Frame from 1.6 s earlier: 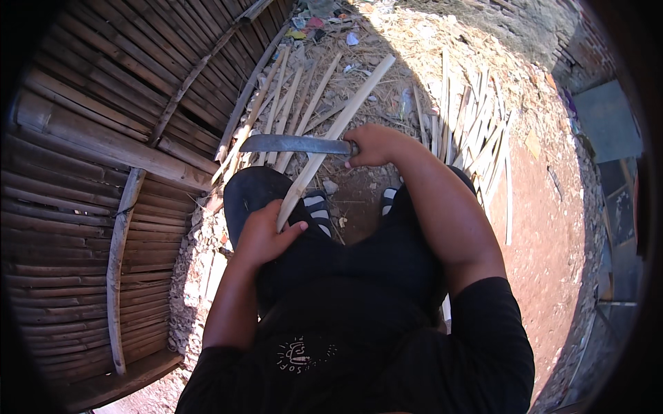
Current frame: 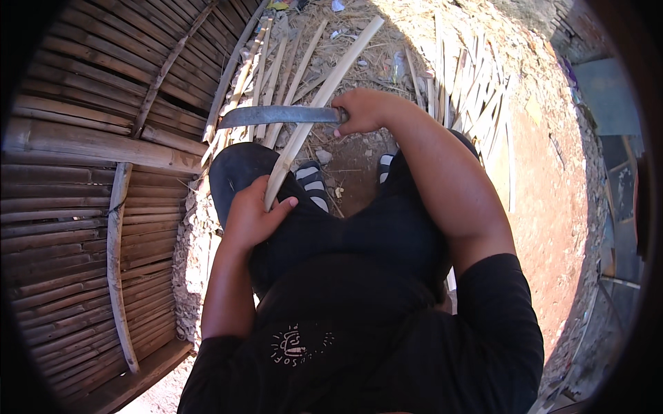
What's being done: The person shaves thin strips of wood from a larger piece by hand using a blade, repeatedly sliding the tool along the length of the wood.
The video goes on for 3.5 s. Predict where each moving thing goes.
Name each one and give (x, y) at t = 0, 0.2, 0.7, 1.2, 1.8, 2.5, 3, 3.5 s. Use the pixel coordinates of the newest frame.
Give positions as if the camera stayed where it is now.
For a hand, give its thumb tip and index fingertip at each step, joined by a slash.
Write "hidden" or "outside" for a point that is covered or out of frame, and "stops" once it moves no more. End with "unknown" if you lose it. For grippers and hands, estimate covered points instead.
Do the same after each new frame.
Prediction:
machete: (282, 114) (283, 114) (283, 114) (282, 113) (282, 111) (282, 112) (283, 130) (281, 128)
right hand: (338, 137)/(339, 115) (338, 137)/(338, 115) (338, 137)/(339, 115) (337, 135)/(337, 114) (336, 134)/(338, 112) (335, 136)/(340, 116) (347, 125)/(345, 109) (340, 124)/(345, 108)

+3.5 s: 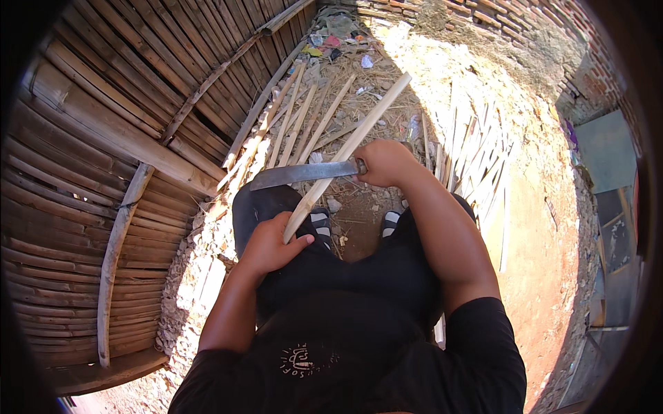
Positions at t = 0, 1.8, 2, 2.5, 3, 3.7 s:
machete: (308, 172) (331, 134) (340, 128) (348, 118) (316, 149) (333, 118)
right hand: (360, 178)/(367, 165) (374, 165)/(377, 149) (381, 162)/(384, 148) (378, 158)/(389, 147) (363, 169)/(374, 154) (378, 153)/(382, 141)

